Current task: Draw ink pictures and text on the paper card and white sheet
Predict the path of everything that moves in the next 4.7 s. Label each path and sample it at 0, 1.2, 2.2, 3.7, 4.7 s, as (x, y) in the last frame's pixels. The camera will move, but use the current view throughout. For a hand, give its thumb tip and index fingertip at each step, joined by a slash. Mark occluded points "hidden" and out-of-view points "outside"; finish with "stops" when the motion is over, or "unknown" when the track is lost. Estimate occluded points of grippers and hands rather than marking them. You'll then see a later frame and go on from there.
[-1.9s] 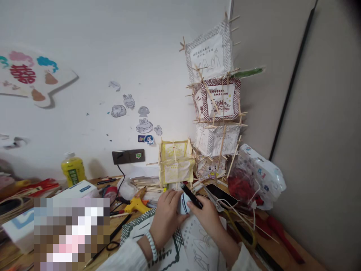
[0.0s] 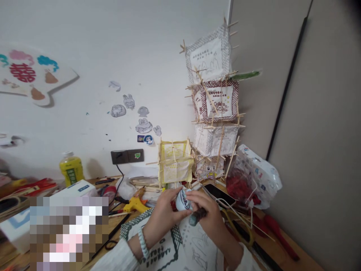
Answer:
black marker pen: (197, 216) (225, 194) (171, 257) (173, 257) (175, 251)
small round light-blue gadget: (184, 200) (190, 197) (186, 204) stops
paper card with green crosshatched border: (151, 239) (151, 239) (151, 239) (143, 250) (145, 250)
left hand: (185, 209)/(184, 189) (193, 197)/(190, 190) unknown
right hand: (195, 203)/(185, 200) (212, 187)/(209, 194) (150, 259)/(141, 252) outside (151, 270)/outside

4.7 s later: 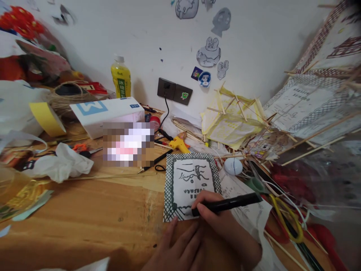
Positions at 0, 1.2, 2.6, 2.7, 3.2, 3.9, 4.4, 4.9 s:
black marker pen: (226, 204) (225, 204) (229, 197) (228, 198) (228, 198) (230, 196) stops
right hand: (196, 204)/(195, 213) (197, 202)/(192, 208) (203, 199)/(200, 207) (201, 199)/(198, 206) (202, 201)/(200, 209) (204, 197)/(202, 204) (203, 198)/(201, 206) (207, 202)/(206, 209)

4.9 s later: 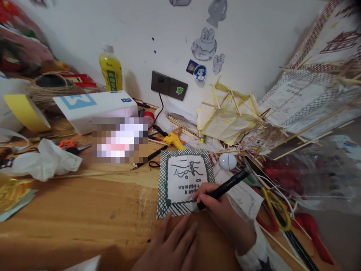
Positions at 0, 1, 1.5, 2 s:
right hand: (201, 197)/(200, 204) (201, 194)/(201, 201) (205, 191)/(205, 197) (203, 191)/(202, 197)

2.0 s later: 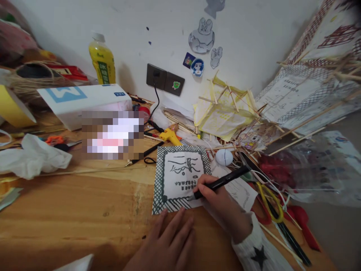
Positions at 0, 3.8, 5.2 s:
black marker pen: (221, 181) (233, 186) (227, 206)
paper card with green crosshatched border: (182, 178) (197, 172) (193, 169)
left hand: (187, 250)/(193, 233) (187, 228)/(187, 225) (180, 209)/(182, 216)
right hand: (199, 188)/(199, 194) (228, 164)/(233, 155) (191, 202)/(193, 209)

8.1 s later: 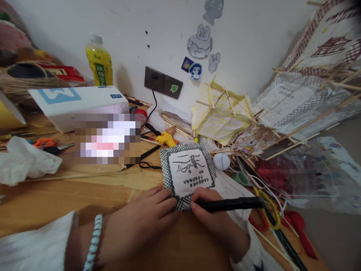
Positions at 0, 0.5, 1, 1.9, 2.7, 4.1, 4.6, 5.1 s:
right hand: (192, 205)/(194, 211) (193, 198)/(195, 206) (195, 196)/(197, 203) (191, 204)/(192, 210) (193, 205)/(193, 211) (193, 204)/(193, 211) (192, 202)/(191, 208) (195, 199)/(197, 206)

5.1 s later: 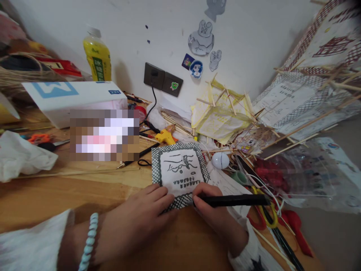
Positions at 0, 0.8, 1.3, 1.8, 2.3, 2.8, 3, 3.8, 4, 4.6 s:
black marker pen: (230, 200) (229, 200) (228, 201) (227, 206) (229, 201) (226, 207) (226, 208) (227, 199) (227, 199) (228, 194)
left hand: (173, 211)/(174, 213) (174, 215)/(180, 213) (168, 215)/(172, 214) (167, 215)/(172, 215) (169, 215)/(176, 213) (165, 216)/(171, 215) stops
right hand: (194, 198)/(195, 205) (194, 193)/(195, 200) (193, 200)/(193, 206) (192, 199)/(191, 205) (195, 194)/(195, 201) (189, 203)/(189, 210) (189, 203)/(187, 209) (193, 195)/(194, 201) (194, 195)/(194, 201) (199, 199)/(201, 204)

